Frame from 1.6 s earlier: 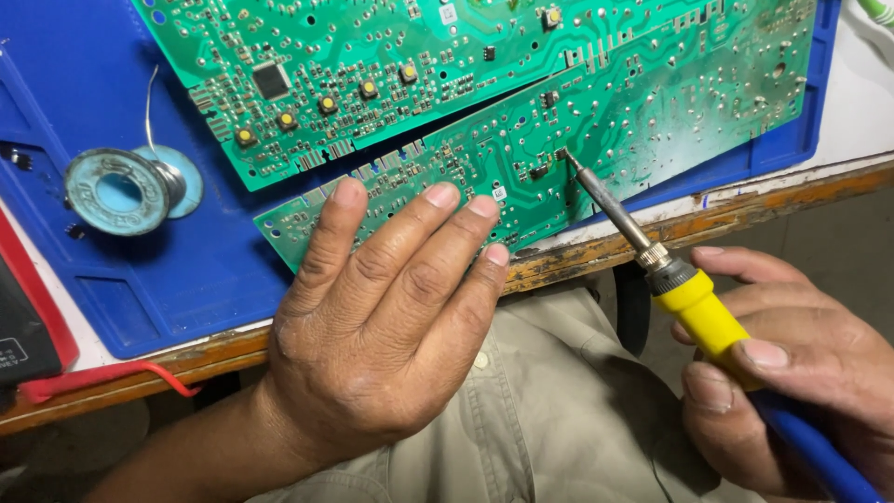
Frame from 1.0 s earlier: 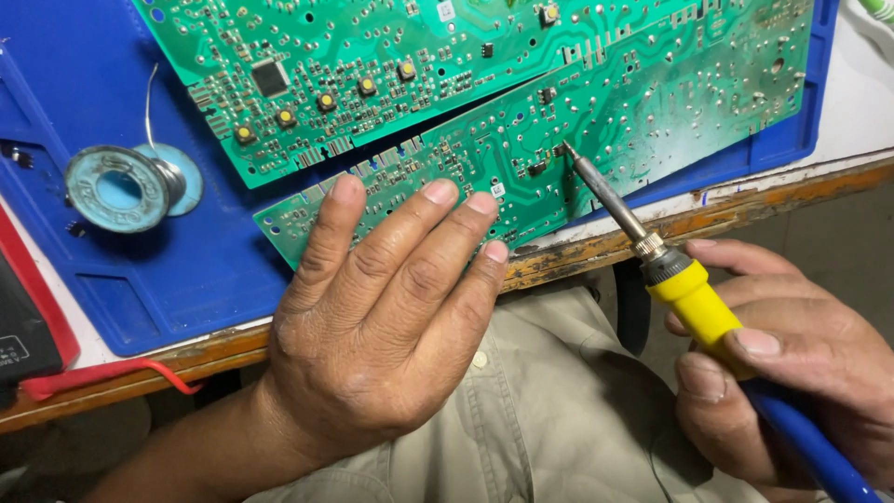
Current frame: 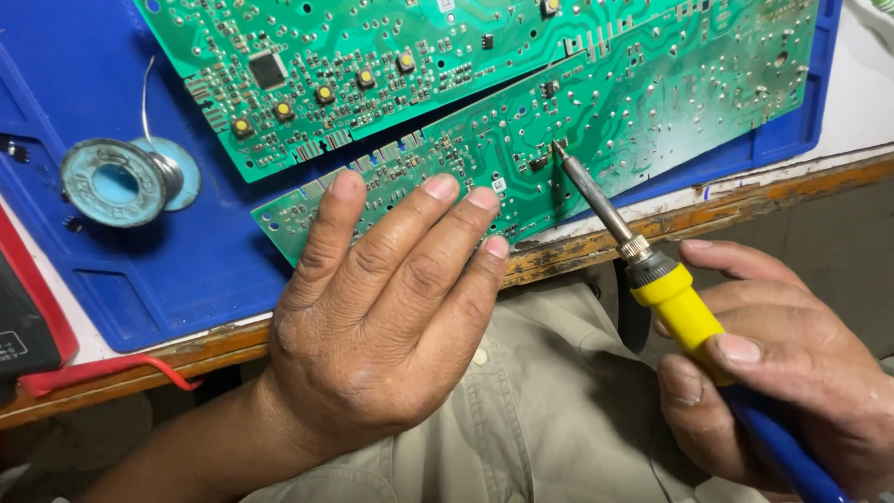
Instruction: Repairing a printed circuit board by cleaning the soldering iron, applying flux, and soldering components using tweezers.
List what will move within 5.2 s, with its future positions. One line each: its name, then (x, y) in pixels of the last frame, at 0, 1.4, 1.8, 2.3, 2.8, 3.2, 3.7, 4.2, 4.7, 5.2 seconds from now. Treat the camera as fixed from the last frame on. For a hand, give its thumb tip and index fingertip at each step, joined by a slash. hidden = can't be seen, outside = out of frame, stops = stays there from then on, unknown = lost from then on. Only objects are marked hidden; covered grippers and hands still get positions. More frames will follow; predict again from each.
yellow and blue soldering iron: (680, 310) (687, 319) (697, 303) (699, 300) (706, 301) (693, 306) (683, 306) (682, 311) (681, 307) (679, 303)
right hand: (684, 370)/(721, 342) (690, 379)/(729, 352) (700, 368)/(740, 344) (704, 368)/(745, 340) (718, 366)/(752, 344) (704, 374)/(742, 348) (685, 370)/(720, 346) (683, 376)/(723, 348) (681, 371)/(720, 347) (682, 368)/(721, 343)

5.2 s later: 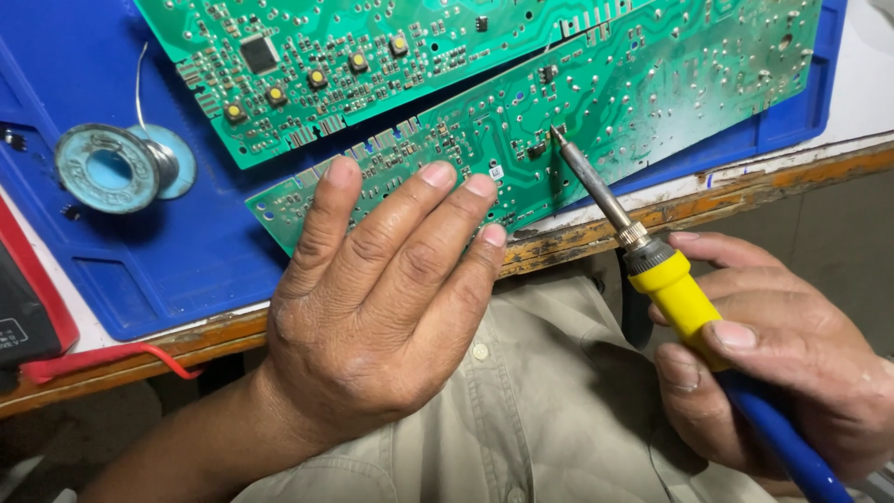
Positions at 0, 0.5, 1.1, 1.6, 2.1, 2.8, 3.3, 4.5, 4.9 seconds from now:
yellow and blue soldering iron: (677, 293) (699, 292) (719, 274) (732, 250) (746, 233) (726, 135) (732, 197) (760, 214) outside
blue spool of solder wire: (123, 168) (123, 168) (123, 168) (123, 168) (109, 183) (89, 205) outside outside outside
dull green circuit board with one button: (562, 124) (562, 126) (557, 124) (546, 125) (577, 101) stops
left hand: (496, 255)/(495, 246) (496, 255)/(496, 247) (489, 234)/(480, 188) (508, 234)/(490, 184) (424, 305)/(357, 227) (118, 247)/outside (24, 63)/outside (237, 265)/(80, 73) (222, 280)/(118, 96)
right hand: (681, 359)/(720, 333) (706, 364)/(745, 332) (742, 342)/(770, 294) (703, 291)/(740, 251) (724, 263)/(760, 229) (738, 131)/(691, 108) (743, 218)/(746, 195) (742, 242)/(790, 216) outside

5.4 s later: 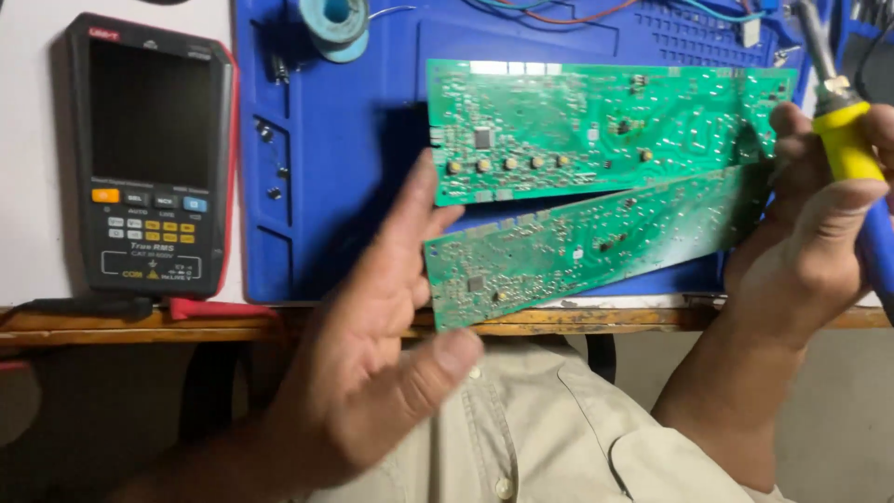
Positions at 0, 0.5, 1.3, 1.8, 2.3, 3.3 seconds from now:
yellow and blue soldering iron: (849, 149) hidden hidden hidden (741, 349) (702, 349)
green circuit board with a row of yellow buttons: (617, 129) (664, 153) stops
dull green circuit board with one button: (608, 242) (686, 221) (638, 241) stops
black tweezers: hidden (359, 104) (415, 90) (441, 84) (410, 242) (646, 194)
left hand: (463, 345)/(430, 172) (438, 404)/(452, 241) (386, 54)/(398, 61) (413, 132)/(373, 90) (423, 249)/(386, 261) (645, 169)/(592, 184)
right hand: (869, 194)/(861, 118) (829, 189)/(782, 159) (838, 229)/(803, 199) unknown

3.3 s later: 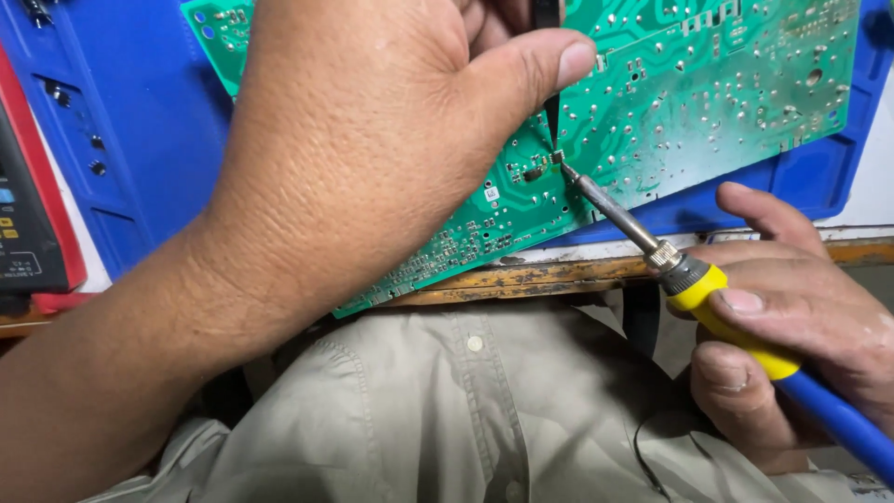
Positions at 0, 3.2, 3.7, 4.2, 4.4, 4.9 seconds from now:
yellow and blue soldering iron: (710, 300) (684, 326) (710, 333) (731, 327) (784, 282) (806, 204)
black tweezers: (550, 91) hidden hidden (547, 87) (537, 67) (516, 28)
right hand: (730, 350)/(721, 306) (673, 364)/(662, 331) (707, 378)/(718, 326) (737, 380)/(739, 327) (772, 333)/(793, 272) (837, 251)/(834, 188)

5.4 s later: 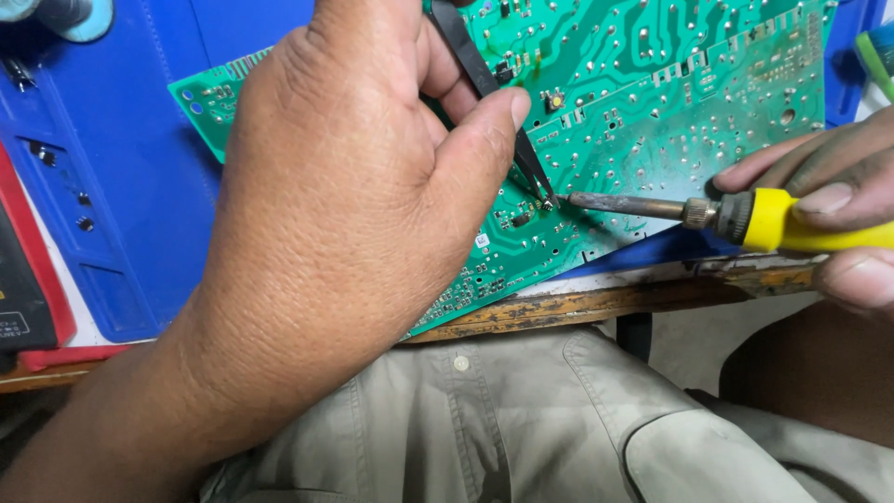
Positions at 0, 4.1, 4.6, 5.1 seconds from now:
yellow and blue soldering iron: (796, 224) hidden hidden (705, 223)
black tweezers: (493, 98) (442, 192) (468, 161) (472, 165)
left hand: (516, 99)/(451, 82) (470, 108)/(484, 125) (468, 54)/(503, 91) (467, 67)/(504, 98)

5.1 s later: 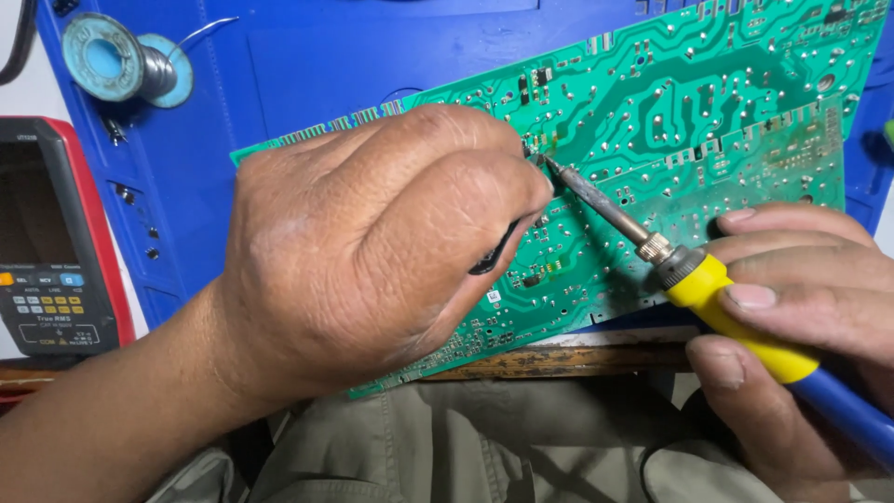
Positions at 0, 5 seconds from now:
left hand: (498, 171)/(529, 197) (484, 144)/(549, 174)

